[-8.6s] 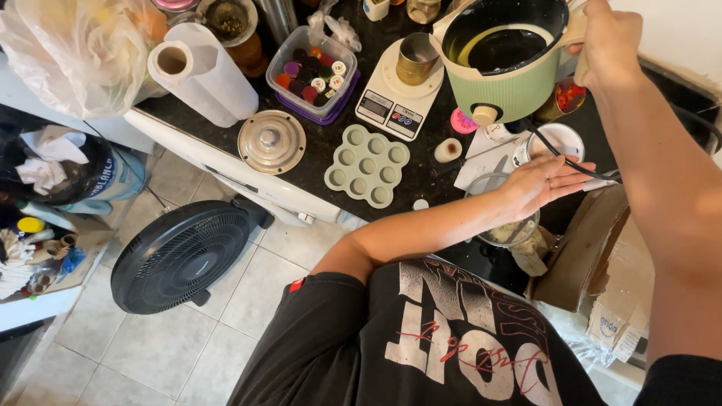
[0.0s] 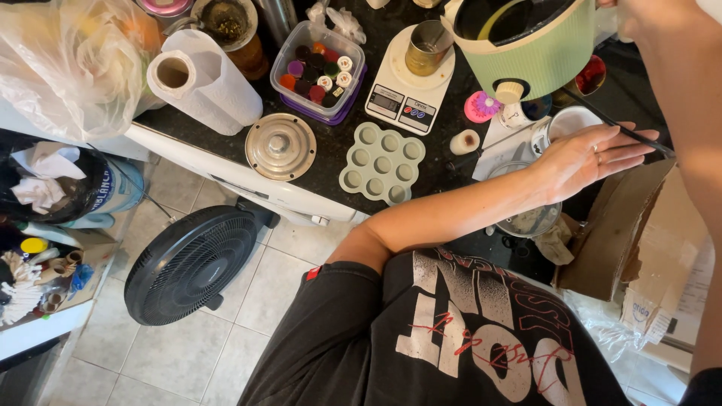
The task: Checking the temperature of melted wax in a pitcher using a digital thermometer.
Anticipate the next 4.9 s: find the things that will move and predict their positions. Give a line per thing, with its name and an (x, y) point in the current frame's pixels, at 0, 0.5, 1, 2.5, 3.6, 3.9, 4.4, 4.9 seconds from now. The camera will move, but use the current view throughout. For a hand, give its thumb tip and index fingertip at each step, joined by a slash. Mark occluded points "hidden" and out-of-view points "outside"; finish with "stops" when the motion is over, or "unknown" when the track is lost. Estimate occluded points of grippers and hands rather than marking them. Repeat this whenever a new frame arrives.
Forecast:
green electric melting pot: hidden hidden (522, 46) outside (694, 95) (678, 96) (672, 101) (667, 102)
black power cord: (620, 130) (619, 131) (608, 134) (650, 150) (615, 139) (613, 143) (615, 151) (661, 163)
left hand: (620, 129)/(635, 130) (617, 129)/(631, 130) (609, 136)/(624, 132) (633, 85)/(639, 88) (590, 93)/(590, 74) (590, 97)/(582, 81) (598, 107)/(580, 80) (610, 124)/(610, 109)

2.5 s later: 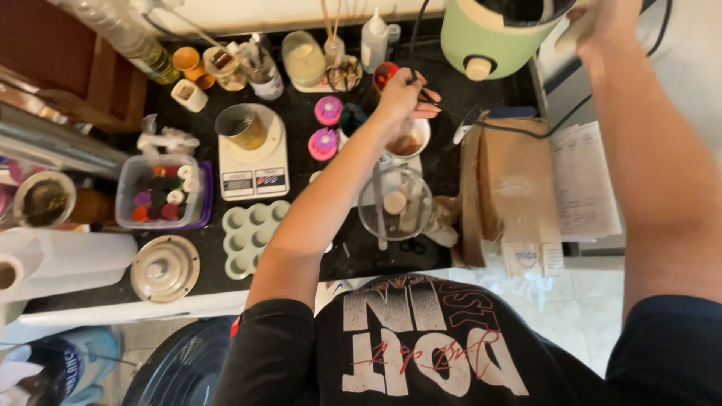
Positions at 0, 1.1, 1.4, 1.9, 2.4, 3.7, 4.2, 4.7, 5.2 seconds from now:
green electric melting pot: (499, 32) (481, 59) (473, 64) (474, 69) (474, 69) (462, 106) stops
black power cord: (468, 121) (455, 117) (458, 120) (467, 123) (494, 121) (499, 124) stops
glass lid with cream knob: (395, 203) (395, 203) (395, 203) (395, 203) (395, 203) (395, 203) (388, 223) (435, 144) (482, 67)
left hand: (419, 82)/(423, 82) (413, 92)/(407, 76) (418, 93)/(407, 83) (432, 96)/(408, 81) (435, 111)/(431, 98) (228, 291)/(232, 275) (221, 290)/(227, 275) (254, 276)/(260, 262) (269, 287)/(272, 274)
right hand: outside (544, 48)/(545, 54) (534, 61)/(535, 65) (532, 70)/(529, 75) (548, 71)/(549, 71) (437, 244)/(442, 238) (376, 229)/(405, 212) unknown

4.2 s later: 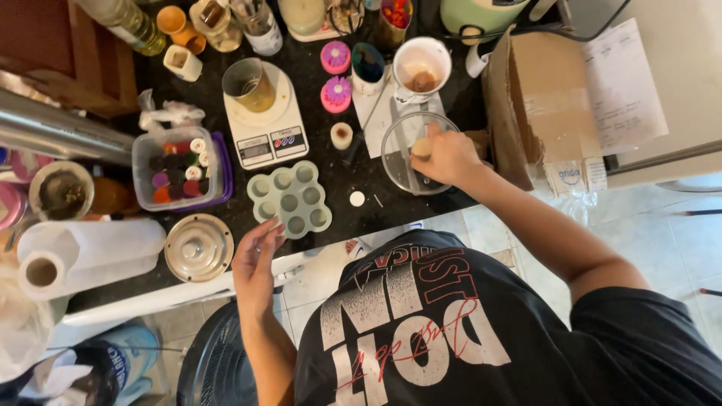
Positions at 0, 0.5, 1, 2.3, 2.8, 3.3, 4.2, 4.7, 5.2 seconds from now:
glass lid with cream knob: (421, 151) (458, 62) outside outside stops
metal wax pitcher: (248, 85) (248, 85) (248, 85) (263, 107) (311, 146) (332, 162) (349, 175) (356, 177) (349, 186)
left hand: (270, 235)/(272, 220) (302, 215)/(305, 203) (320, 225)/(318, 214) (278, 113)/(205, 88) (329, 166)/(244, 152) (334, 179)/(268, 162) (310, 219)/(252, 197) (312, 217)/(258, 197) (291, 203)/(312, 180)

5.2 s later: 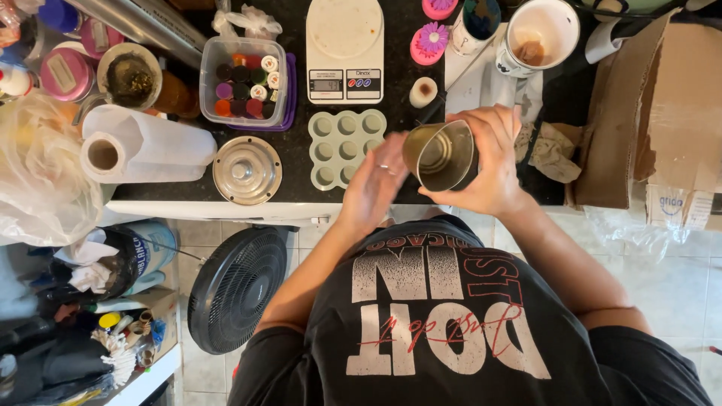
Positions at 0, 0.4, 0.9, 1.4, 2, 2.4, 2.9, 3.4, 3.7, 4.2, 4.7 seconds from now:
metal wax pitcher: (440, 155) (439, 156) (474, 126) (485, 124) (456, 151) (456, 148) (456, 148) (456, 148) (456, 148) (462, 148) (465, 147)
digital probe thermometer: (430, 111) (430, 111) (430, 111) (430, 111) (430, 111) (430, 111) (443, 108) (499, 77) (707, 69) (642, 148) (581, 170)
small white disc: (418, 167) (418, 167) (418, 167) (421, 166) (403, 147) stops
left hand: (370, 156)/(396, 137) (366, 147)/(419, 150) (326, 156)/(319, 138) (423, 181)/(420, 146) (403, 159)/(404, 135) (391, 171)/(390, 162) (391, 195)/(391, 190) (415, 199)/(415, 193) (460, 181)/(432, 146) (468, 162)/(451, 136) (469, 162)/(457, 139)
right hand: (417, 181)/(451, 121) (415, 182)/(453, 124) (455, 153)/(499, 99) (468, 149)/(508, 105) (441, 178)/(470, 126) (474, 101)/(465, 92) (449, 116)/(437, 106) (490, 77)/(486, 66) (660, 51)/(674, 43) (596, 143)/(603, 129) (541, 166)/(550, 150)

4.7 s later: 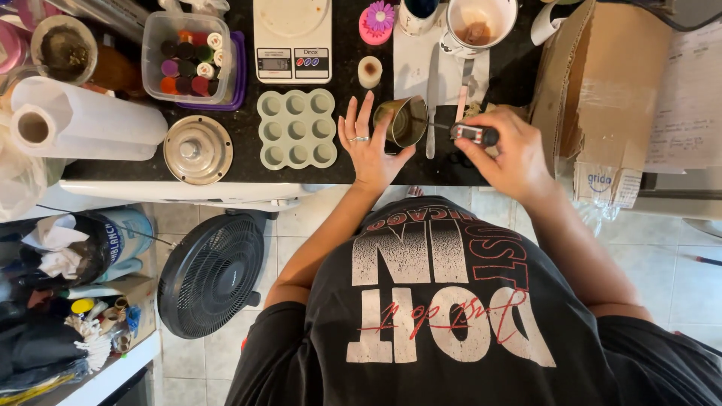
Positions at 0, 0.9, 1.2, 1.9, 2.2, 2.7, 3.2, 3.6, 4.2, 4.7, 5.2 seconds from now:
metal wax pitcher: (402, 122) (410, 111) (410, 111) (403, 121) (403, 119) (403, 116) (400, 117) (381, 110) (345, 97) (360, 109) (362, 108)
digital probe thermometer: (472, 133) (465, 116) (467, 116) (459, 121) (469, 131) (468, 151) (466, 154) (478, 123) (456, 103) (429, 139) (434, 140)
left hand: (410, 138)/(392, 113) (449, 126)/(449, 115) (448, 126)/(451, 118) (420, 145)/(378, 99) (409, 138)/(388, 106) (411, 132)/(396, 109) (407, 131)/(394, 109) (395, 124)/(377, 105) (374, 110)/(343, 94) (378, 119)/(348, 102) (380, 120)/(354, 103)
right hand: (460, 137)/(467, 121) (457, 126)/(460, 107) (457, 126)/(460, 107) (452, 131)/(455, 111) (460, 138)/(465, 117) (456, 160)/(460, 140) (458, 158)/(464, 139) (466, 136)/(470, 112) (450, 118)/(451, 91) (419, 146)/(422, 123) (423, 147)/(427, 123)

